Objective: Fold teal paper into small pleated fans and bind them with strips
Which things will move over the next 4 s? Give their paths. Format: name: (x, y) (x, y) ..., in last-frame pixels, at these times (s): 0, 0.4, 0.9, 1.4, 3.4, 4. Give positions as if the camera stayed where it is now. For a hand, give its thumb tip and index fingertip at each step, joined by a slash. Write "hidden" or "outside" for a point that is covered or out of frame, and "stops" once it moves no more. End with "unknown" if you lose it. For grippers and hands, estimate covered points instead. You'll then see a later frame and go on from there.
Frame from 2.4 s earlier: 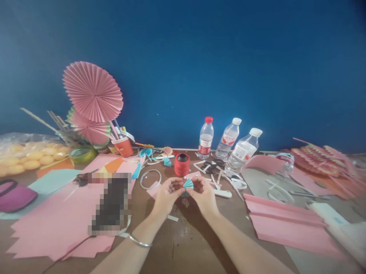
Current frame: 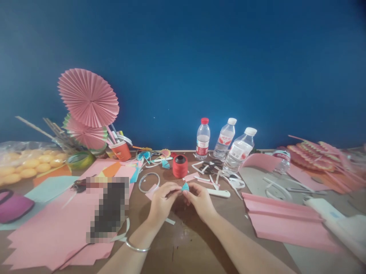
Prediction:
small teal and pink pleated paper fan: (185, 187) (185, 186) (180, 184) (161, 180) (171, 199) (171, 199)
small teal and pink pleated paper fan: (166, 164) (166, 164) (166, 164) (166, 164) (168, 164) (171, 216)
left hand: (180, 190)/(183, 189) (181, 191)/(181, 189) (177, 187)/(175, 186) (165, 187)/(163, 182) (166, 166)/(169, 162) (168, 219)/(172, 215)
right hand: (184, 191)/(183, 189) (184, 190)/(184, 187) (185, 193)/(183, 192) (184, 196)/(183, 204) (179, 198)/(177, 207) (196, 183)/(192, 183)

